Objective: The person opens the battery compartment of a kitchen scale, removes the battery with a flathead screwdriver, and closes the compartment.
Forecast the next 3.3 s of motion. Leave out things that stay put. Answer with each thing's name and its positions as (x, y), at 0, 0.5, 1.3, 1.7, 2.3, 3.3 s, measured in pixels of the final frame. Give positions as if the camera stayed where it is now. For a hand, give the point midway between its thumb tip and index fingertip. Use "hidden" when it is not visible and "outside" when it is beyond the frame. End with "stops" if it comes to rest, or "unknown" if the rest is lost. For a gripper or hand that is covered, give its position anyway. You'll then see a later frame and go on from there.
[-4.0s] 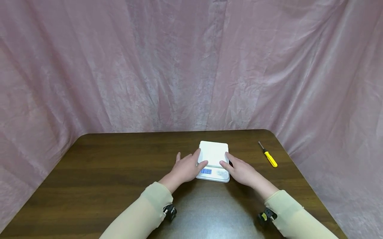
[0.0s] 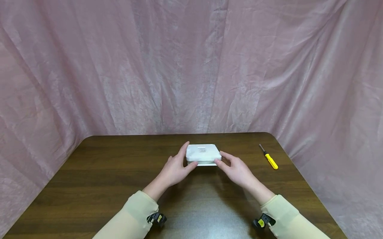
left hand: (191, 151) (192, 153) (191, 159) (191, 160) (188, 159) (189, 143)
right hand: (216, 156) (215, 158) (213, 165) (214, 164) (214, 165) (211, 181)

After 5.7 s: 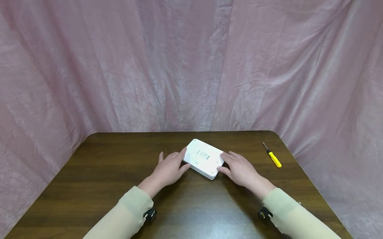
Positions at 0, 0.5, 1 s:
left hand: (186, 156) (186, 160) (189, 164)

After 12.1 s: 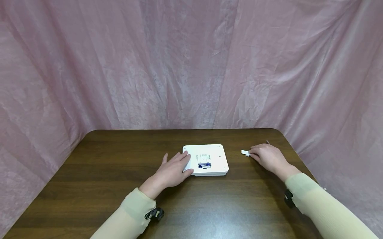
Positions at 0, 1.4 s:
right hand: (247, 154) (265, 151)

